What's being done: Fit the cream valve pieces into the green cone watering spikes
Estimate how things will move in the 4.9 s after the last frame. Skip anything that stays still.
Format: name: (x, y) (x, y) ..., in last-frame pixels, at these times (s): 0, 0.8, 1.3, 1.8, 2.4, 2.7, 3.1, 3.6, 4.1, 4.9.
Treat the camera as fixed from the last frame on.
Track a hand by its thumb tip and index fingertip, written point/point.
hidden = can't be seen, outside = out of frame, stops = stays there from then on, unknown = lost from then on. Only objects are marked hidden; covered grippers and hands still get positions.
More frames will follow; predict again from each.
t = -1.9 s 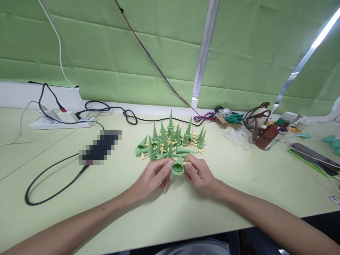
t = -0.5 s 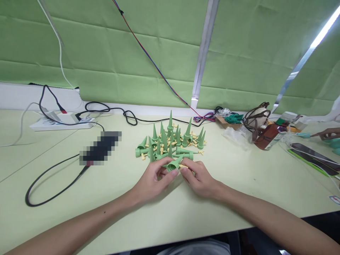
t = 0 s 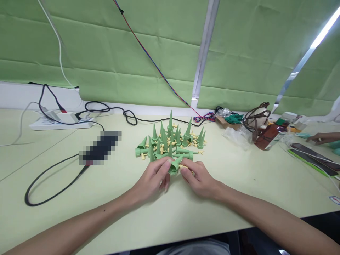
cream valve body: (183, 167) (182, 167) (183, 167) (182, 167) (183, 167) (184, 167) (183, 167) (182, 169) (180, 170) (179, 174)
left hand: (171, 160)/(175, 171) (175, 163)/(177, 167) (176, 165)/(177, 168) (175, 168)/(179, 166) (178, 174)/(180, 164) (179, 176)/(179, 164) (179, 176)/(178, 165) (179, 174)/(178, 166) (179, 169)/(179, 167) (180, 170)/(180, 172)
right hand: (180, 168)/(188, 176) (180, 168)/(184, 177) (180, 168)/(179, 176) (182, 169)/(186, 178) (185, 166)/(192, 177) (186, 163)/(192, 177) (185, 161)/(192, 175) (183, 163)/(189, 177) (181, 164)/(187, 178) (179, 168)/(190, 181)

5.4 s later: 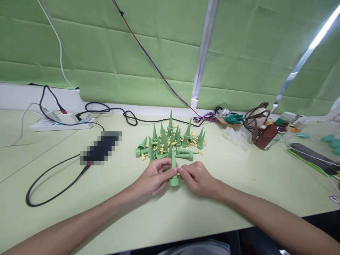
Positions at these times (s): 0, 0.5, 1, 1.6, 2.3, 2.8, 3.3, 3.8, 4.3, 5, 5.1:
green cone watering spike: (174, 171) (174, 171) (175, 173) (175, 172) (174, 171) (173, 169) (173, 172) (170, 175) (170, 179) stops
left hand: (182, 167)/(170, 175) (176, 159)/(177, 170) (177, 162)/(181, 173) (177, 163)/(181, 175) (181, 166)/(174, 177) (182, 169)/(175, 176) (178, 167)/(173, 172) (176, 165)/(171, 150) (175, 168)/(170, 180) (174, 168)/(173, 175) (174, 168)/(174, 173)
right hand: (179, 170)/(188, 182) (175, 175)/(190, 182) (175, 181)/(189, 186) (175, 182)/(188, 187) (170, 183)/(187, 187) (169, 186)/(186, 188) (192, 147)/(195, 159) (191, 153)/(193, 159) (188, 164)/(191, 166) (189, 162)/(190, 168) (186, 161)/(188, 169)

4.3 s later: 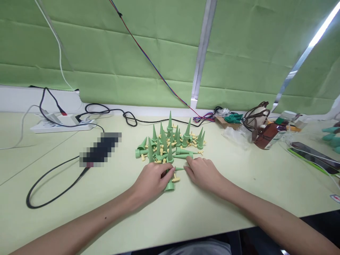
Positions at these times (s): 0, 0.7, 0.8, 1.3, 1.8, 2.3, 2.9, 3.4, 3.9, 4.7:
green cone watering spike: (169, 180) (169, 181) (169, 181) (171, 179) (172, 179) (173, 182) (172, 182) (172, 182) (173, 184) (177, 193)
cream valve body: (176, 178) (176, 179) (176, 179) (177, 179) (177, 179) (178, 180) (177, 179) (177, 179) (180, 182) (186, 195)
left hand: (174, 169)/(170, 180) (174, 168)/(173, 175) (174, 169)/(173, 173) (178, 176)/(177, 173) (178, 176)/(177, 178) (174, 172)/(178, 175) (173, 169)/(177, 172) (173, 169)/(176, 173) (175, 173)/(176, 180) (186, 207)/(185, 191)
right hand: (188, 165)/(190, 167) (189, 162)/(190, 168) (185, 162)/(188, 170) (178, 164)/(184, 174) (177, 165)/(184, 175) (179, 164)/(180, 172) (179, 163)/(178, 167) stops

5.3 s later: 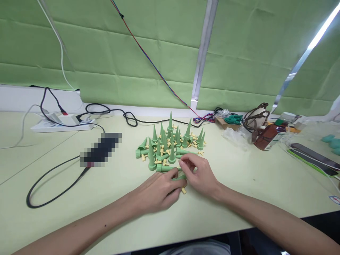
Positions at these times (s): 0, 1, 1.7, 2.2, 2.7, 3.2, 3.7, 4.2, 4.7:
green cone watering spike: (179, 181) (173, 163) stops
cream valve body: (184, 190) (179, 167) (178, 165) (178, 165) (178, 168) stops
left hand: (176, 187)/(184, 189) (177, 172)/(181, 163) (175, 170)/(178, 161) (175, 169)/(178, 161) (176, 171)/(180, 162) stops

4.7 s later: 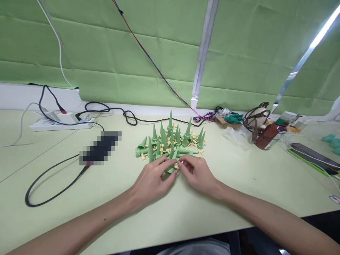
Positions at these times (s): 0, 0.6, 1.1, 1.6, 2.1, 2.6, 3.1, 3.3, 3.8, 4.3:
green cone watering spike: (172, 163) (172, 164) (172, 164) (172, 164) (170, 159) (169, 155) (169, 154) (168, 154) (169, 155) (172, 156)
cream valve body: (176, 167) (176, 168) (176, 169) (177, 167) (176, 164) (176, 161) stops
left hand: (175, 170)/(179, 163) (175, 171)/(179, 164) (175, 171)/(178, 165) (173, 169)/(179, 162) (172, 164)/(176, 158) (171, 162)/(174, 156) (171, 162)/(174, 155) (170, 161)/(173, 154) (173, 164)/(175, 156) (173, 163)/(174, 154)

